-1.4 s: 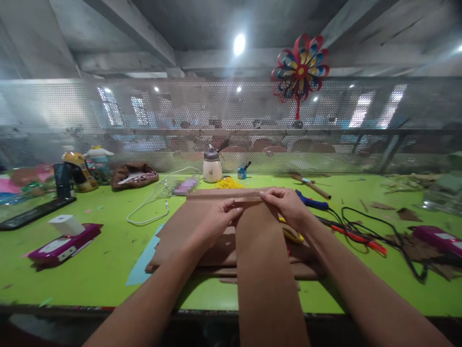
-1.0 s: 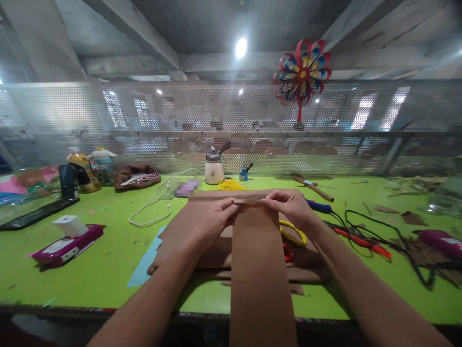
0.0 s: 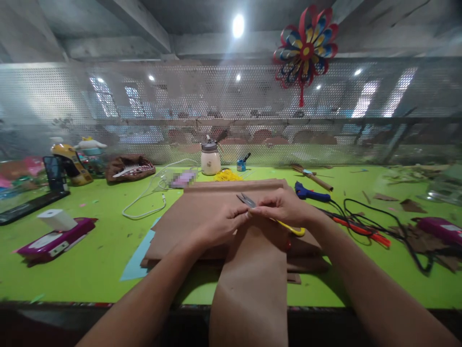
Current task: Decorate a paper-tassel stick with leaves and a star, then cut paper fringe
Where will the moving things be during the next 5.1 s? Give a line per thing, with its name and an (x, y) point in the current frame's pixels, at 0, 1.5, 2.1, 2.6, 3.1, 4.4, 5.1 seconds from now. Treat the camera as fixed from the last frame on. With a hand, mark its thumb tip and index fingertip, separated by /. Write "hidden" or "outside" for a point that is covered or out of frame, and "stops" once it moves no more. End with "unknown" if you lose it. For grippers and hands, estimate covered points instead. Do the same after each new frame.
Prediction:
long brown paper strip: (254, 276) (253, 266) (252, 266) (253, 267) (251, 267) stops
left hand: (259, 216)/(265, 221) (244, 202)/(251, 205) (243, 204)/(246, 210) (242, 203)/(240, 212) (242, 199)/(234, 215) (247, 205)/(243, 214) (248, 203)/(245, 213)

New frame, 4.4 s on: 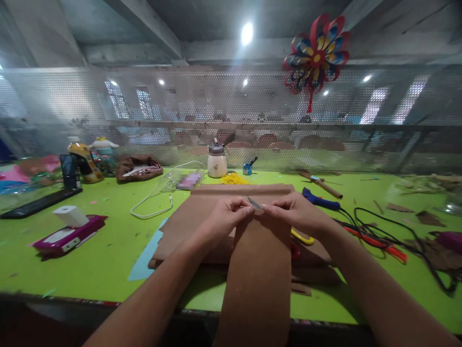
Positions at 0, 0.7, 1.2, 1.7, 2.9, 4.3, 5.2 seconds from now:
long brown paper strip: (259, 276) (259, 275) (260, 277) (260, 277) (258, 279) (261, 290) (260, 287)
left hand: (258, 209)/(253, 218) (259, 208)/(255, 217) (259, 213)/(256, 218) (261, 215)/(258, 218) (256, 216)/(250, 224) (244, 211)/(233, 221) (250, 218)/(245, 221)

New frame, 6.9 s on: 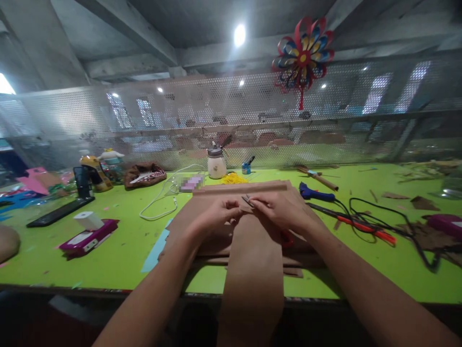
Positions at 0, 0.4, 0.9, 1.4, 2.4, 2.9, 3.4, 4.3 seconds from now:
left hand: (249, 213)/(243, 219) (248, 207)/(249, 212) (244, 206)/(245, 213) (249, 204)/(249, 210) (247, 206)/(248, 210) (253, 206)/(249, 214) (252, 206)/(244, 217) (253, 210)/(246, 219)
right hand: (255, 202)/(253, 209) (258, 209)/(255, 214) (260, 210)/(253, 210) (255, 207)/(253, 210) (253, 207)/(252, 213) (254, 208)/(252, 214) (254, 210)/(253, 216) (256, 211)/(261, 220)

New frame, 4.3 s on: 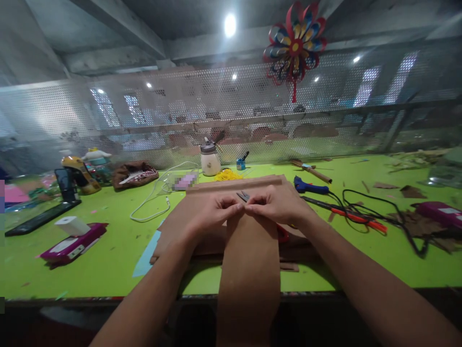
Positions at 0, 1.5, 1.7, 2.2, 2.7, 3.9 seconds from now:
long brown paper strip: (250, 274) (242, 258) (245, 267) (245, 267) (244, 268) (251, 264)
right hand: (250, 208)/(255, 217) (249, 195)/(246, 197) (246, 204)/(248, 209) (251, 202)/(247, 197) (251, 204)/(245, 202) (245, 206)/(245, 204)

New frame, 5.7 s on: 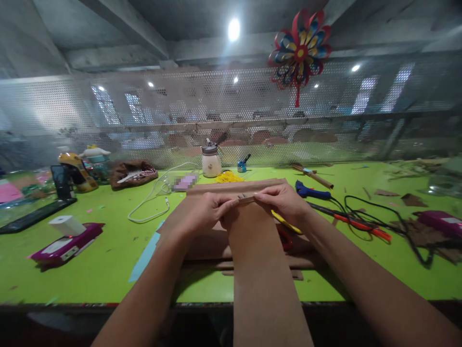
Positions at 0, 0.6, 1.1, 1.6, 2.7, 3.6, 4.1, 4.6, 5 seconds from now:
long brown paper strip: (261, 270) (262, 273) (261, 280) (263, 281) (258, 281) (261, 282) (262, 282) (271, 283) (251, 281)
left hand: (239, 203)/(239, 218) (244, 205)/(244, 212) (245, 209)/(242, 217) (247, 216)/(247, 220) (245, 215)/(247, 221) (242, 212)/(238, 223) (240, 210)/(237, 224) (250, 211)/(252, 217) unknown

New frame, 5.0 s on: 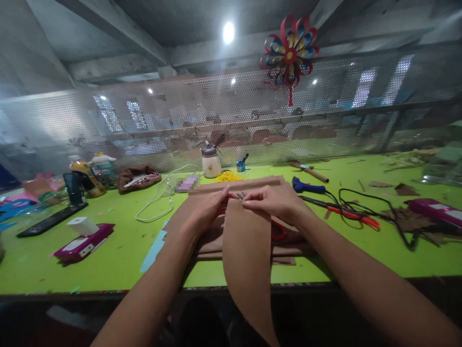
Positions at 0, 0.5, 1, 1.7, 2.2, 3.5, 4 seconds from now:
long brown paper strip: (247, 266) (253, 265) (251, 268) (256, 270) (255, 268) (263, 268) (255, 269)
right hand: (245, 206)/(243, 210) (250, 201)/(247, 197) (248, 204)/(242, 205) (254, 210)/(241, 208) (249, 207)/(255, 216) (253, 205)/(253, 212) (249, 209)/(257, 217)

